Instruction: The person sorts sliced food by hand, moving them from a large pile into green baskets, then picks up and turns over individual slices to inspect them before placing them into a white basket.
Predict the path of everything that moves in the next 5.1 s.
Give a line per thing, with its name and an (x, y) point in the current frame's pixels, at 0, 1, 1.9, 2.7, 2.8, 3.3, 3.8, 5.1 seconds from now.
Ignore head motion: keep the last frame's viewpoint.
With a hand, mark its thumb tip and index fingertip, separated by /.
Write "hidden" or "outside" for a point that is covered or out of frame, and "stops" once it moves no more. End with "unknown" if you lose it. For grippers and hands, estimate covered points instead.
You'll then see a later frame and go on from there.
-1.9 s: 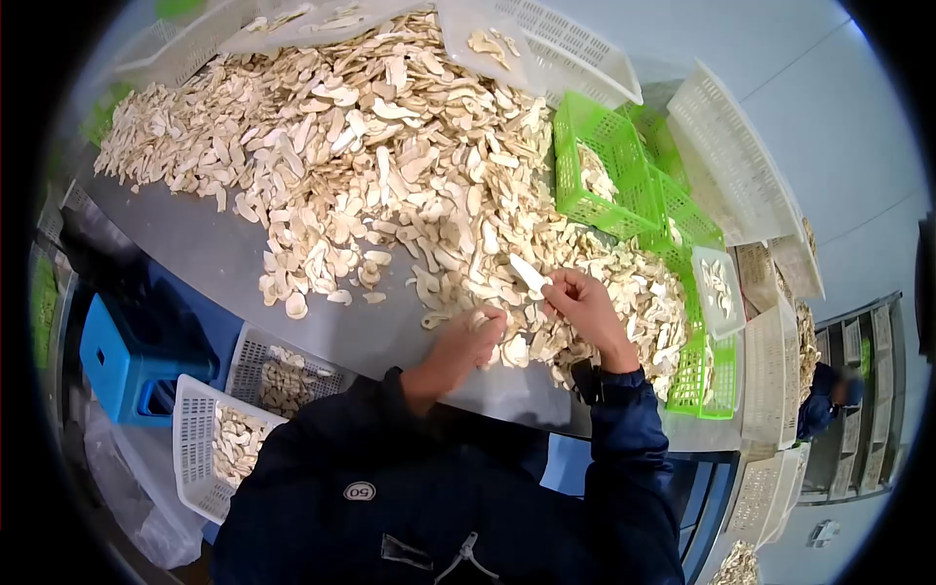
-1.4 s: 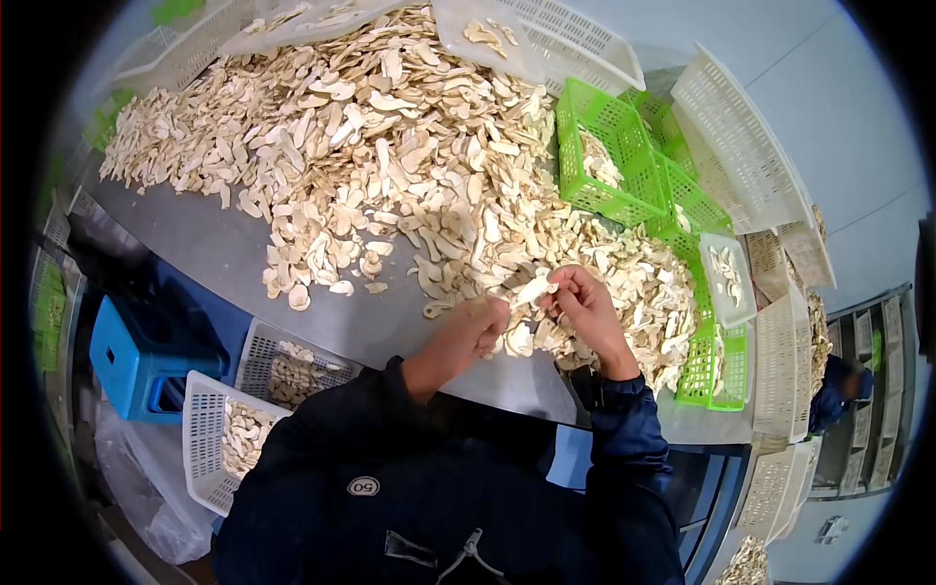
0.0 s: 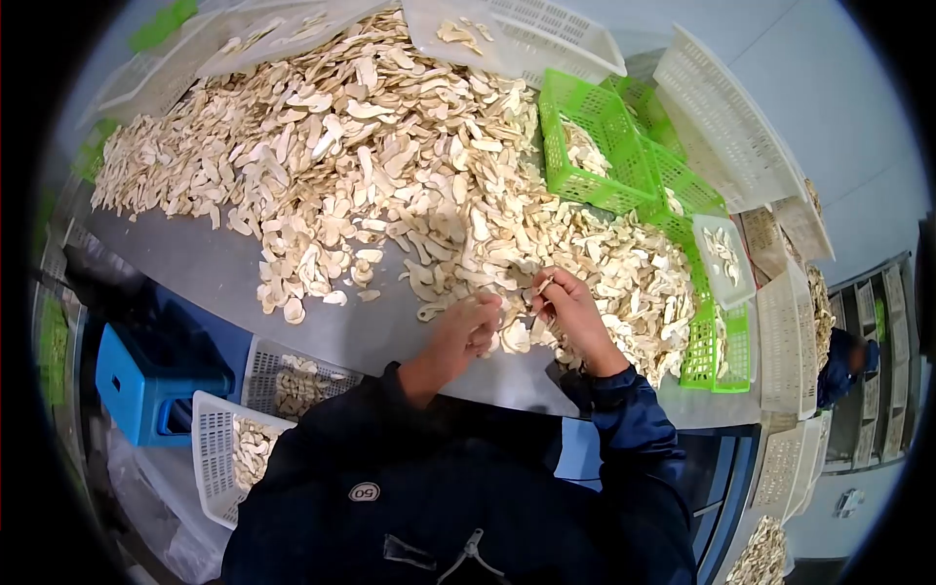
handful of pale dried slices: hidden (467, 307) (464, 320) (472, 321) (473, 323) (473, 320) (486, 334) (472, 328)
narrow pale dried slice: hidden hidden (497, 301) (555, 303) (543, 308) (610, 303) hidden hidden
left hand: (493, 308)/(499, 303) (471, 291)/(474, 303) (462, 288)/(476, 271) (474, 287)/(482, 293) (470, 288)/(480, 300) (470, 290)/(488, 300) (479, 307)/(493, 315) (477, 305)/(479, 286)
right hand: (544, 286)/(531, 288) (530, 271)/(533, 267) (501, 323)/(498, 327) (562, 312)/(555, 325) (552, 316)/(546, 328) (617, 322)/(605, 318) (647, 280)/(640, 271) (541, 237)/(549, 238)

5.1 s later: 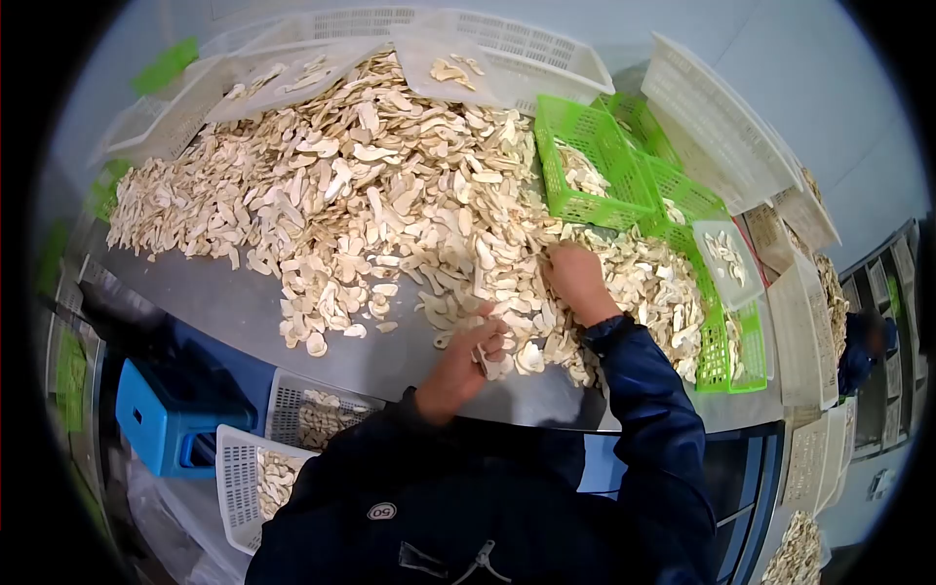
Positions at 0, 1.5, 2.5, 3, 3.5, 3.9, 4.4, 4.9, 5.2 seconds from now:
handful of pale dried slices: (486, 351) (485, 357) (493, 354) (494, 349) (493, 351) (492, 350) (487, 350) (470, 337) (469, 346)
left hand: (488, 328)/(490, 311) (496, 332)/(499, 320) (512, 349)/(520, 338) (512, 350)/(520, 338) (513, 348)/(518, 338) (516, 348)/(516, 340) (506, 342)/(511, 334) (464, 313)/(464, 291) (470, 316)/(471, 298)
right hand: (546, 260)/(554, 260) (598, 260)/(595, 258) (515, 205)/(512, 201) (497, 212)/(511, 211) (510, 198)/(515, 179) (527, 211)/(527, 190) (486, 250)/(493, 242) (500, 254)/(502, 258) (495, 257)/(507, 250)

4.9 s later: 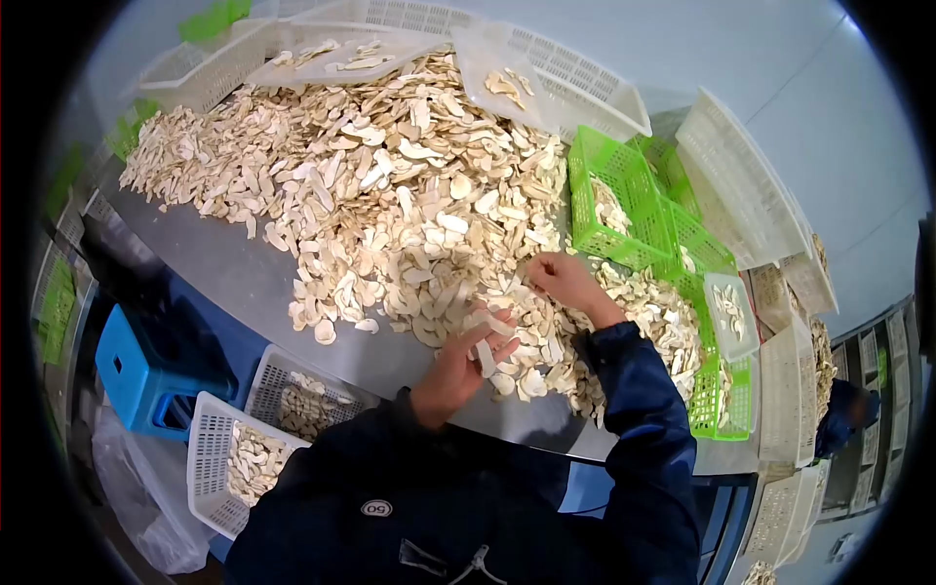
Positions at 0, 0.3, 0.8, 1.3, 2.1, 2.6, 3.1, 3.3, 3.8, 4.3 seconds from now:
handful of pale dried slices: (486, 351) (484, 360) stops
thin pale dried slice: hidden hidden hidden hidden (549, 258) (575, 258) hidden hidden hidden hidden
left hand: (485, 327)/(486, 305) (490, 331)/(493, 314) (491, 330)/(493, 316) (498, 337)/(504, 326) (502, 344)/(499, 322) (503, 344)/(502, 325) (503, 344)/(507, 329) stops
right hand: (526, 275)/(526, 279) (517, 277)/(529, 272) (539, 271)/(531, 270) (543, 248)/(547, 240) (556, 264)/(552, 276) (585, 265)/(579, 276) (618, 247)/(609, 250) (557, 274)/(560, 268) (541, 267)/(538, 262) (554, 280)/(561, 284)

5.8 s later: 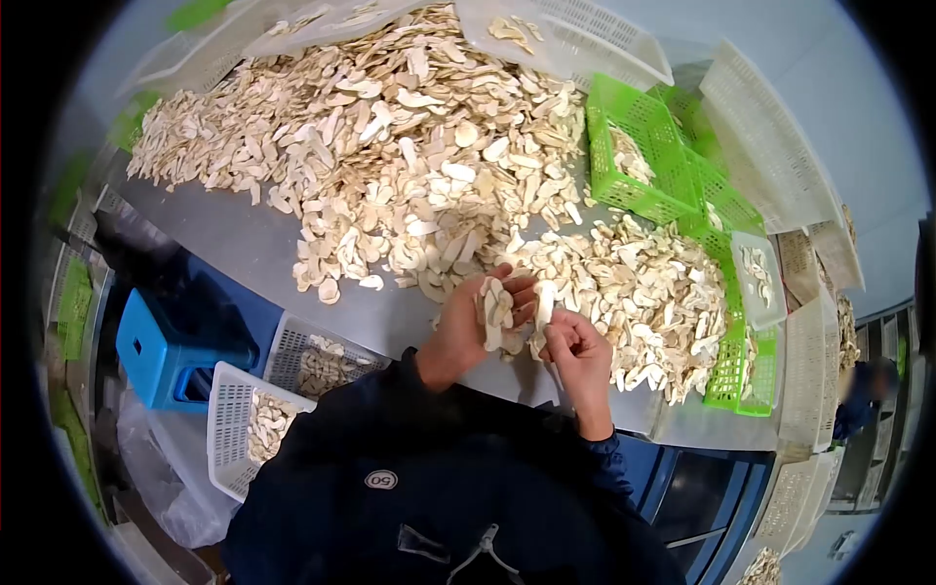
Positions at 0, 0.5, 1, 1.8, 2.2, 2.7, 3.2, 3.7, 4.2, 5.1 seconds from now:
handful of pale dried slices: (496, 310) (472, 321) (463, 328) (289, 399) (262, 447) hidden hidden hidden hidden hidden
left hand: (478, 276)/(510, 269) (437, 280)/(483, 274) (427, 293)/(470, 280) (254, 376)/(286, 361) (234, 442)/(256, 429) (261, 466)/(275, 464) (281, 390)/(287, 406) (477, 338)/(485, 333) (497, 333)/(506, 329) (506, 321)/(515, 325)
right hand: (548, 330)/(548, 318) (536, 332)/(532, 324) (480, 341)/(489, 345) (505, 325)/(503, 345) (474, 327)/(469, 342) (479, 329)/(473, 340) (490, 325)/(485, 339) (582, 317)/(568, 332) (567, 302)/(568, 305) (606, 255)/(602, 241)

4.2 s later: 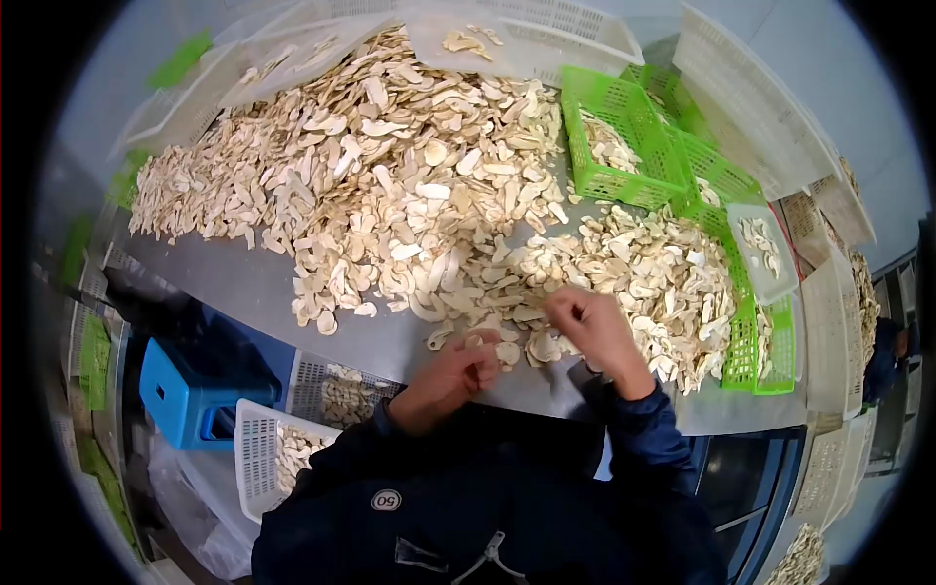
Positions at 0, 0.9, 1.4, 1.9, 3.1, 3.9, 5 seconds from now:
short pale dried slice: hidden hidden hidden hidden (514, 315) (478, 371) (478, 365)
left hand: (486, 345)/(496, 340) (494, 332)/(503, 335) (493, 329)/(503, 334) (492, 330)/(503, 333) (483, 330)/(504, 322) (497, 342)/(511, 362) (494, 344)/(518, 342)
right hand: (551, 306)/(554, 308) (591, 251)/(586, 237) (582, 271)/(574, 258) (626, 267)/(626, 274) (534, 318)/(536, 306) (570, 276)/(565, 259) (572, 267)/(563, 253)

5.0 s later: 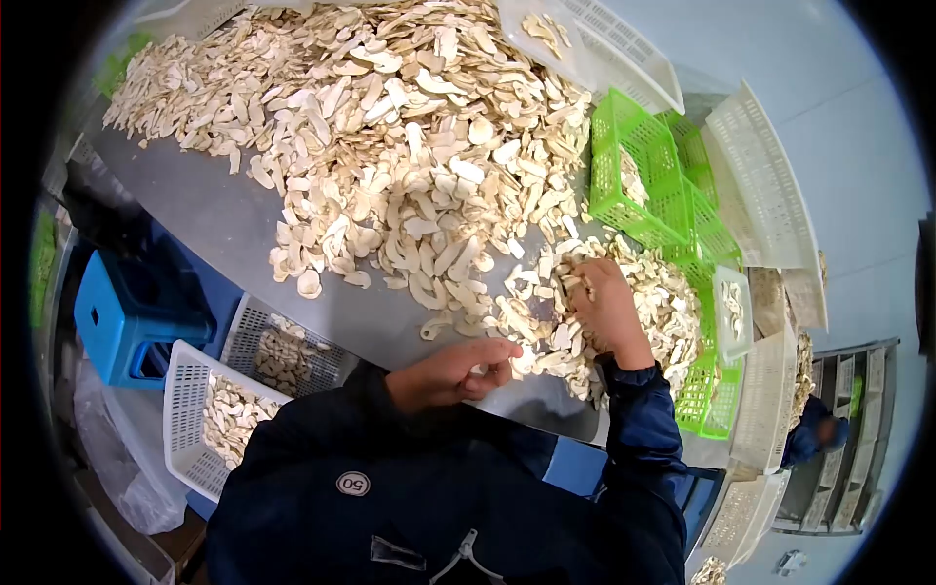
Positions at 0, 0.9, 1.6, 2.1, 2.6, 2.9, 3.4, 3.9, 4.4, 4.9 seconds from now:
wide white dried slice: hidden hidden hidden (544, 266) (533, 319) (536, 331) (544, 330) (541, 334) (556, 324) (537, 330)
left hand: (502, 350)/(525, 353) (500, 352)/(522, 356) (500, 348)/(521, 353) (510, 305)/(516, 300) (522, 328)/(520, 324) (526, 341)/(524, 344) (532, 340)/(531, 347) (531, 348)/(522, 347) (535, 344)/(536, 352) (534, 353)/(530, 360)
right hand: (584, 289)/(580, 273) (544, 253)/(549, 237) (527, 217)/(543, 224) (550, 287)/(549, 305) (534, 339)/(535, 355) (539, 353)/(540, 364) (544, 351)/(541, 352) (543, 355)/(544, 355) (556, 347)/(554, 328) (552, 351)/(549, 334)

